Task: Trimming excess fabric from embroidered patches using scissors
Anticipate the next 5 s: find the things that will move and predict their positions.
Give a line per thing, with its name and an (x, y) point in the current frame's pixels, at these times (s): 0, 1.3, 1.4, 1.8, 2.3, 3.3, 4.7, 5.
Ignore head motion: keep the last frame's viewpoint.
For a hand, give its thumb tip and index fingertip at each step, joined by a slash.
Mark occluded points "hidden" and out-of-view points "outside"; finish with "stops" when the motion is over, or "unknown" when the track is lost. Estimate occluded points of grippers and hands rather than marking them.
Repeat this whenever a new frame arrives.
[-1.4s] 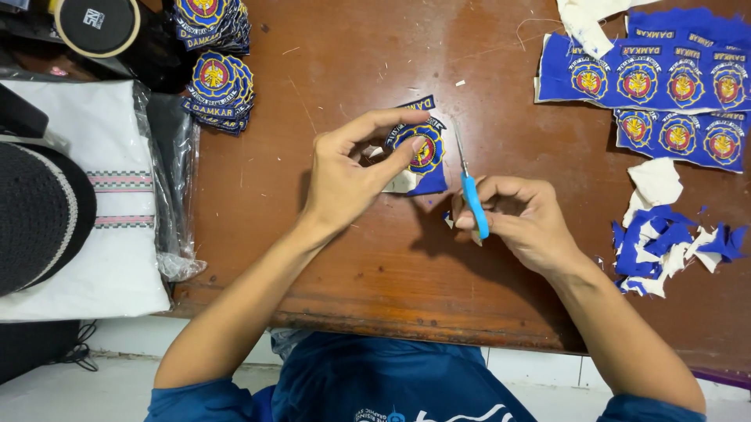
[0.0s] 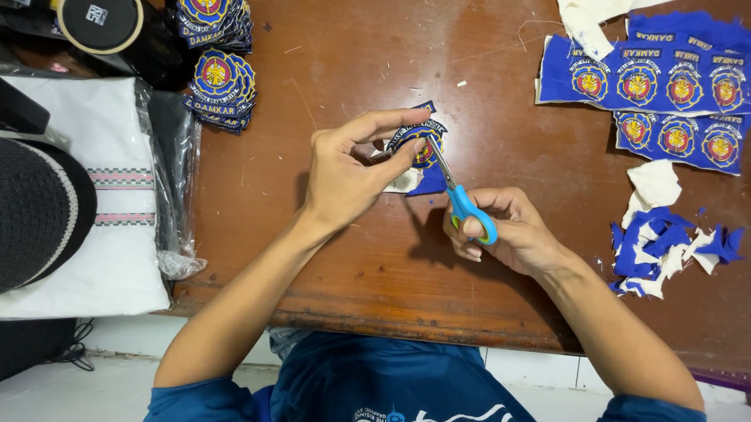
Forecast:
blue-handled scissors: (455, 193) (458, 191) (458, 190) (458, 189) (452, 190) (505, 153) (490, 164) (487, 165)
blue embroidered DAMKAR patch: (418, 140) (418, 140) (418, 138) (421, 142) (428, 144) (455, 174) (452, 170) (450, 170)
left hand: (429, 143)/(427, 115) (425, 146)/(427, 116) (424, 145)/(425, 114) (431, 142)/(423, 106) (434, 145)/(427, 109) (458, 177)/(460, 154) (452, 177)/(460, 169) (450, 174)/(455, 168)
right hand: (463, 225)/(464, 234) (469, 219)/(462, 232) (468, 220)/(461, 231) (475, 219)/(454, 224) (460, 226)/(442, 224) (473, 178)/(501, 193) (474, 192)/(496, 205) (471, 196)/(494, 209)

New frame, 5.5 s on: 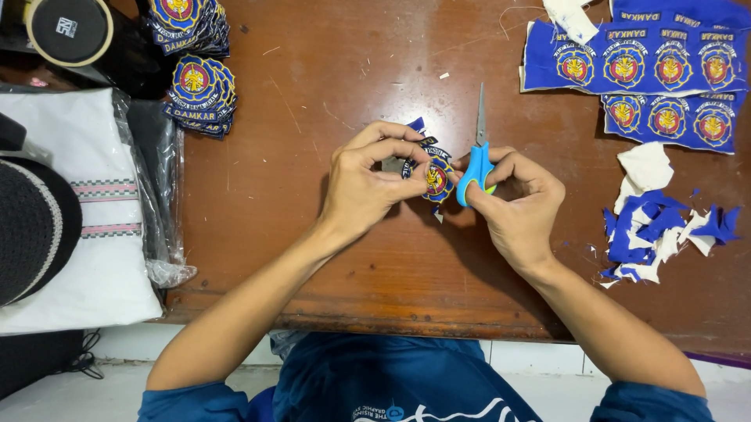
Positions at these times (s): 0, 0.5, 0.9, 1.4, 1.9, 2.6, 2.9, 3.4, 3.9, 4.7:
blue-handled scissors: (480, 150) (439, 189) (440, 187) (441, 185) (443, 184) (482, 152) (476, 145) (489, 138) (457, 169) (438, 193)
blue embroidered DAMKAR patch: (433, 172) (406, 144) (406, 145) (405, 144) (405, 144) (411, 151) (434, 165) (443, 153) (395, 137) (385, 127)
left hand: (432, 172)/(426, 161) (398, 139)/(398, 129) (404, 141)/(402, 131) (401, 140)/(399, 130) (400, 140)/(400, 132) (409, 145)/(407, 136) (427, 166)/(425, 152) (388, 159)/(390, 120) (407, 143)/(403, 123) (400, 134)/(392, 114)
right hand: (457, 178)/(481, 192) (446, 218)/(448, 236) (450, 211)/(449, 235) (452, 206)/(453, 232) (454, 203)/(454, 233) (458, 182)/(480, 200) (453, 174)/(482, 194) (461, 162)/(492, 186) (431, 205)/(448, 194) (448, 240)/(434, 227)

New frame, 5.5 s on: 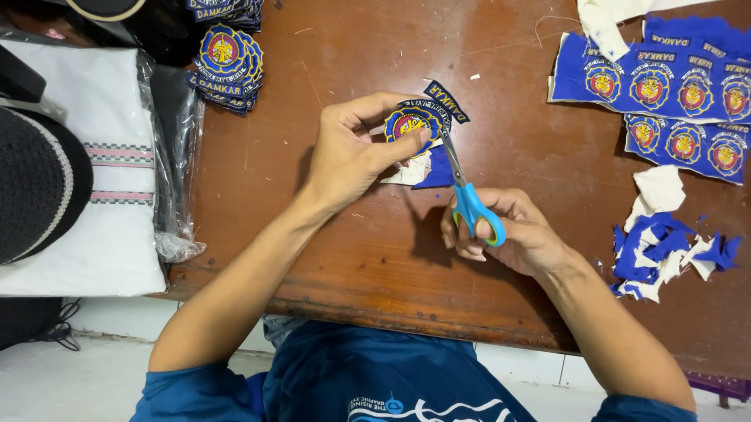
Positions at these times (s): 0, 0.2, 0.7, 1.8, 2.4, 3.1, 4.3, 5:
blue-handled scissors: (464, 189) (465, 187) (464, 187) (511, 151) (507, 149) (497, 150) stops
blue embroidered DAMKAR patch: (422, 121) (422, 120) (421, 119) (459, 166) (475, 161) (463, 164) stops
left hand: (433, 134)/(428, 101) (432, 134)/(426, 97) (430, 134)/(425, 99) (466, 179)/(455, 132) (477, 178)/(478, 162) (464, 167)/(467, 171) (469, 167)/(468, 173) (463, 174)/(462, 162)
right hand: (478, 228)/(455, 225) (479, 226)/(459, 228) (477, 222)/(459, 231) (483, 179)/(512, 184) (491, 188)/(520, 189) (476, 185)/(502, 188) (478, 186)/(506, 190) (476, 183)/(499, 184)

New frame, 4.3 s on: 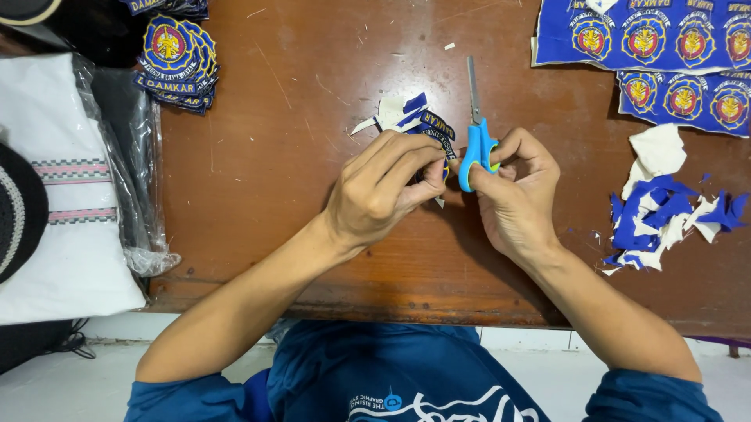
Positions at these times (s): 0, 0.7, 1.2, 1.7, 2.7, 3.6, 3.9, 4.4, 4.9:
blue-handled scissors: (478, 128) (476, 128) (448, 176) (434, 180) (434, 177) (443, 170) (444, 168) (443, 174) (484, 126)
blue embroidered DAMKAR patch: (437, 144) (437, 151) (378, 110) (382, 116) (380, 117) (397, 116) (398, 116) (396, 114) (446, 150)
left hand: (441, 151)/(440, 158) (437, 159)/(434, 146) (385, 105)/(381, 102) (380, 105)/(384, 113) (383, 110)/(384, 113) (399, 110)/(399, 105) (401, 112)/(402, 103) (396, 109)/(397, 101) (438, 156)/(442, 143)
right hand: (459, 168)/(490, 170) (455, 166)/(480, 164) (457, 224)/(447, 223) (444, 221)/(448, 230) (437, 219)/(460, 226) (470, 201)/(463, 232) (469, 197)/(464, 230) (465, 211)/(464, 235) (461, 164)/(498, 178)

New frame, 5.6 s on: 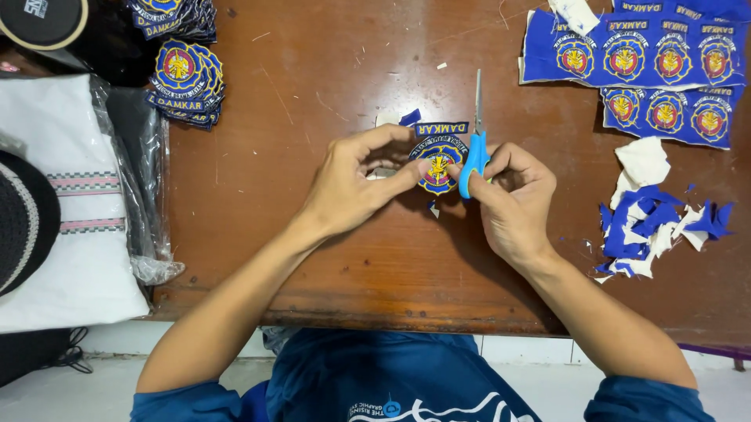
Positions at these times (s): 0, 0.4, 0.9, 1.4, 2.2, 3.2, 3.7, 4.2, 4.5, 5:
blue-handled scissors: (478, 138) (452, 184) (441, 190) (440, 188) (437, 183) (484, 141) (475, 141) (477, 142) (482, 136) (447, 173)
blue embroidered DAMKAR patch: (440, 161) (400, 139) (395, 141) (394, 141) (395, 142) (442, 167) (438, 159) (432, 162) (435, 156) (395, 129)
left hand: (419, 172)/(422, 146) (399, 136)/(397, 127) (394, 140)/(395, 125) (394, 140)/(393, 122) (395, 139)/(389, 136) (438, 168)/(440, 162) (437, 170)/(440, 169) (429, 161)/(425, 157) (435, 168)/(423, 117) (405, 137)/(390, 97)
right hand: (447, 167)/(477, 182) (450, 233)/(437, 202) (459, 229)/(444, 237) (459, 225)/(446, 235) (456, 220)/(441, 231) (454, 173)/(489, 183) (449, 174)/(481, 183) (450, 172)/(484, 181) (455, 167)/(489, 179) (430, 208)/(462, 195)

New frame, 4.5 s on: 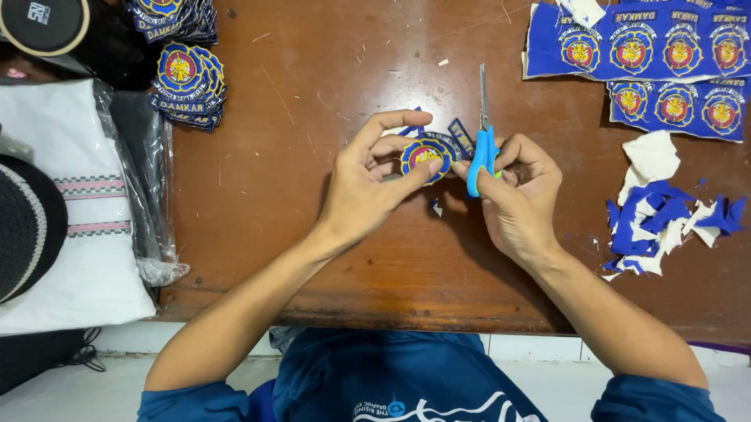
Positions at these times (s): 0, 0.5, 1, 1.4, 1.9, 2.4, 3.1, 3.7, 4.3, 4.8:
blue-handled scissors: (485, 134) (449, 171) (446, 160) (451, 158) (486, 139) (472, 148) (480, 138) (475, 142) (449, 181) (451, 174)
blue embroidered DAMKAR patch: (437, 155) (395, 127) (383, 125) (384, 122) (412, 147) (429, 159) (432, 160) (422, 178) (397, 149) (396, 150)
left hand: (437, 166)/(424, 115) (406, 136)/(390, 96) (391, 128)/(375, 82) (388, 124)/(383, 96) (412, 149)/(413, 130) (433, 160)/(442, 152) (427, 156)/(435, 138) (427, 175)/(429, 167) (400, 140)/(390, 132) (401, 140)/(388, 135)
right hand: (457, 166)/(492, 177) (432, 207)/(465, 193) (448, 178)/(482, 179) (445, 182)/(479, 187) (456, 176)/(494, 174) (462, 186)/(496, 187) (464, 174)/(499, 178) (462, 179)/(497, 183) (460, 219)/(469, 229) (467, 204)/(469, 223)

